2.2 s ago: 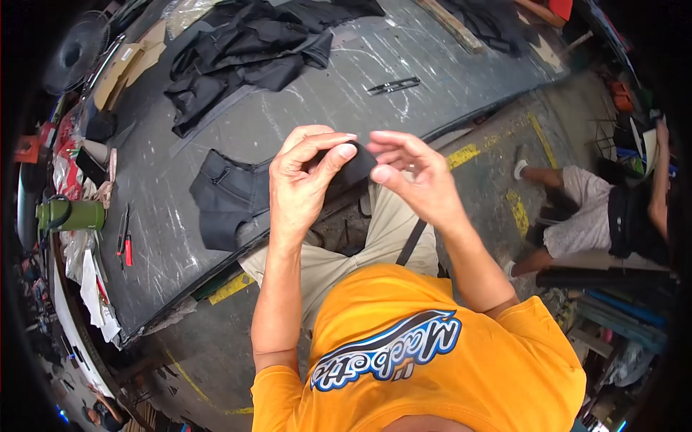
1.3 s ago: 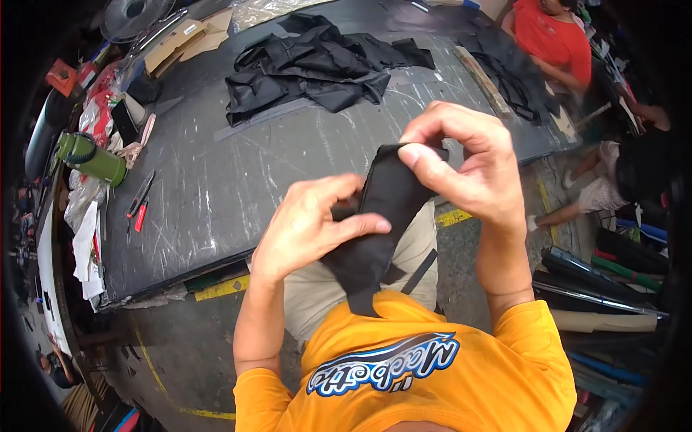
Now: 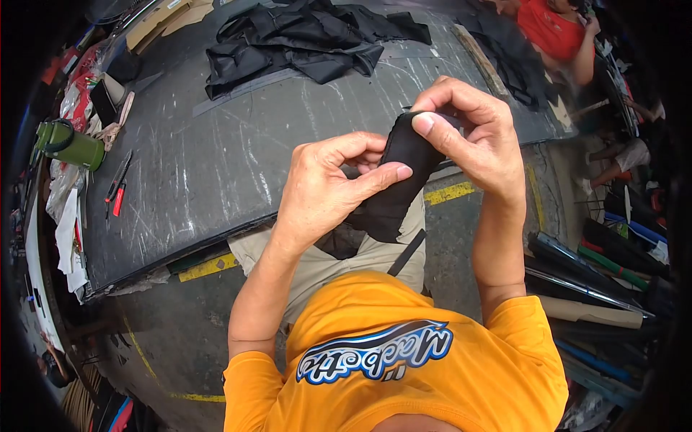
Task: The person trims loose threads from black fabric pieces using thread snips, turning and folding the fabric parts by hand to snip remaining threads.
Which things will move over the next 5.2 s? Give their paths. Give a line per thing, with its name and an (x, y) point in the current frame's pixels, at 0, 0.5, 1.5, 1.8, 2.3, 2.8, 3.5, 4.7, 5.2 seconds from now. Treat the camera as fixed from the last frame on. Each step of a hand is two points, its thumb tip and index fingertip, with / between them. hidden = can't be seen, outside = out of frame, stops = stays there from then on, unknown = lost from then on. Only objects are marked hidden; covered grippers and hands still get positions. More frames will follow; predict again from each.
black sewn fabric piece: (398, 179) (389, 167) (367, 193) (358, 195) (357, 203) (350, 204) (337, 191) stops
black thread snips: (431, 110) (431, 110) (431, 110) (431, 110) (431, 110) (431, 110) (431, 110) (352, 164) (350, 167)
left hand: (404, 170)/(393, 152) (379, 161)/(371, 157) (365, 155)/(360, 148) (359, 159)/(359, 159) (359, 154)/(353, 152) (355, 160)/(352, 158) (338, 161)/(335, 160) (338, 165)/(335, 164) (339, 167)/(335, 166)
right hand: (418, 122)/(419, 118) (394, 157)/(387, 138) (365, 188)/(359, 174) (356, 191)/(354, 183) (351, 192)/(345, 183) (344, 195)/(346, 194) (438, 109)/(436, 99) (363, 166)/(367, 175) (363, 167)/(368, 177)

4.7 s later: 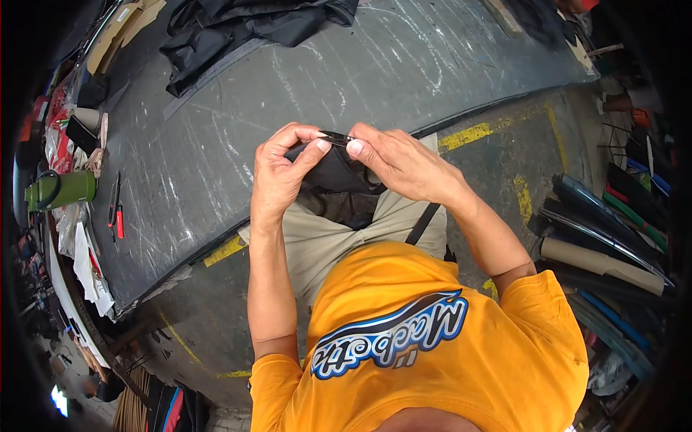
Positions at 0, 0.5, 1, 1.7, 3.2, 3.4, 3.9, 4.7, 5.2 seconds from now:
black sewn fabric piece: (333, 173) (334, 175) (337, 172) (349, 155) hidden hidden hidden hidden hidden
black thread snips: (339, 139) (339, 142) (417, 56) (434, 31) stops
left hand: (324, 143)/(321, 141) (325, 145)/(322, 143) (327, 147)/(324, 145) (264, 125)/(286, 113) (338, 260)/(501, 179) (414, 165)/(518, 154) (334, 158)/(469, 114) (277, 175)/(413, 49) (321, 210)/(401, 65)
right hand: (352, 143)/(362, 148) (352, 144)/(364, 150) (421, 65)/(428, 67) (332, 136)/(335, 129) (522, 31)/(520, 35) (525, 29)/(520, 33) (523, 26)/(519, 33) (523, 30)/(519, 37) (523, 30)/(520, 39)

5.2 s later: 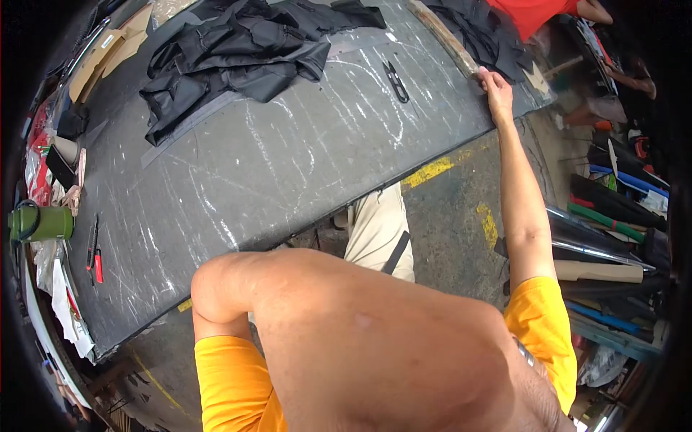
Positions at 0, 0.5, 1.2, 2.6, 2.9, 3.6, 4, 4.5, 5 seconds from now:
left hand: (321, 298)/(371, 175) (381, 310)/(404, 225) (375, 334)/(367, 291) (562, 293)/(579, 259) (456, 238)/(459, 231) (206, 254)/(203, 250) (208, 245)/(205, 243) (342, 431)/(316, 400) (366, 353)/(357, 334)
right hand: (481, 70)/(477, 77) (480, 69)/(478, 77) (483, 66)/(479, 73) (497, 72)/(488, 77) (496, 71)/(488, 72) (486, 71)/(480, 77) stops

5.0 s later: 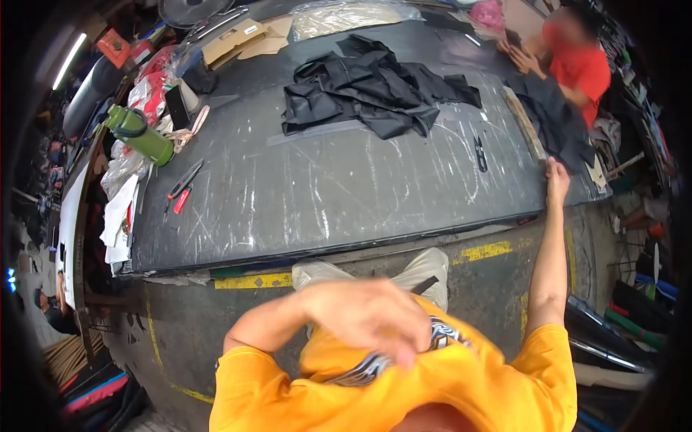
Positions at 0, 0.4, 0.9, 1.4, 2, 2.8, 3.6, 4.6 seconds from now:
black thread snips: (480, 154) (480, 154) (480, 154) (482, 157) (492, 153) (418, 176) (379, 218) (370, 217)
black fabric piece with zipper and strap: hidden (319, 104) (344, 167) (351, 172) (373, 152) (393, 207) (381, 196) (384, 199)
left hand: (420, 310)/(413, 303) (314, 124)/(309, 113) (349, 232)/(360, 218) (301, 169)/(294, 160) (324, 166)/(314, 160) (369, 199)/(358, 191) (346, 191)/(340, 184) (353, 195)/(347, 186)
right hand: (551, 157)/(546, 164) (549, 158)/(545, 164) (495, 155)/(498, 152) (481, 162)/(488, 154) (493, 157)/(499, 152) (423, 185)/(407, 189) (392, 221)/(390, 227) (381, 223)/(375, 240)

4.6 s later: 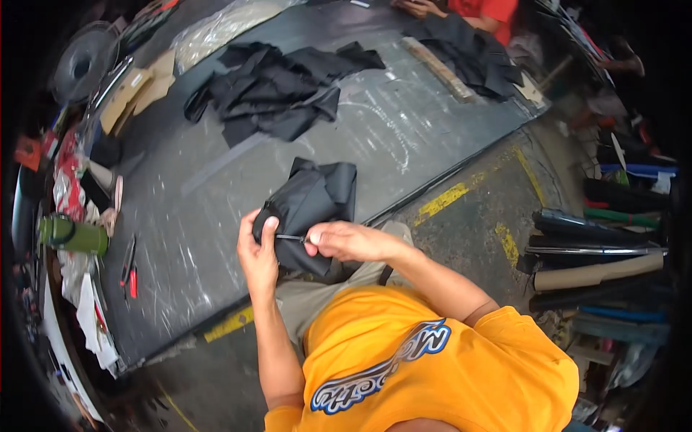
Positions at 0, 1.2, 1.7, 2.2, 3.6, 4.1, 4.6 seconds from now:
black thread snips: (297, 238) (414, 125) (410, 128) (415, 132) stops
black fabric piece with zipper and strap: (309, 207) (325, 225) (311, 233) (293, 248) (273, 220) (263, 205) (266, 205)
left hand: (275, 218)/(267, 209) (285, 217)/(277, 212) (257, 217)/(263, 212) (237, 207)/(249, 206) (202, 192)/(211, 178) (178, 193)/(190, 174) (178, 223)/(188, 198)
right hand: (313, 236)/(316, 254) (413, 132)/(416, 126) (422, 133)/(421, 129) (356, 195)/(327, 227) (346, 188)/(344, 156) (344, 235)/(327, 216) (363, 154)/(367, 141)

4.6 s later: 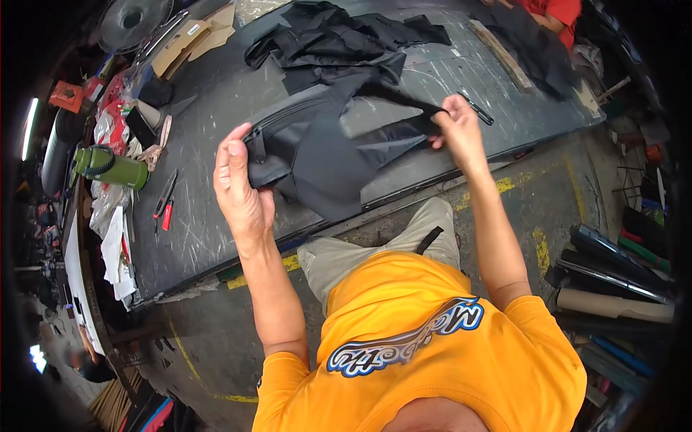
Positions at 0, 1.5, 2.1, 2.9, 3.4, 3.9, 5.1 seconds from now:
black fabric piece with zipper and strap: (324, 146) (389, 132) (415, 146) (393, 166) (391, 170) (386, 182) (385, 191)
left hand: (233, 145)/(247, 124) (376, 148)/(361, 102) (382, 165)/(373, 141) (377, 166)/(368, 147) (370, 172)/(360, 161) (374, 179)/(368, 171) (374, 189)/(371, 183)
right hand: (425, 118)/(429, 107) (416, 140)/(438, 92) (424, 122)/(436, 94) (424, 131)/(428, 133) (424, 136)/(433, 121) (395, 174)/(388, 158) (398, 182)/(396, 176)

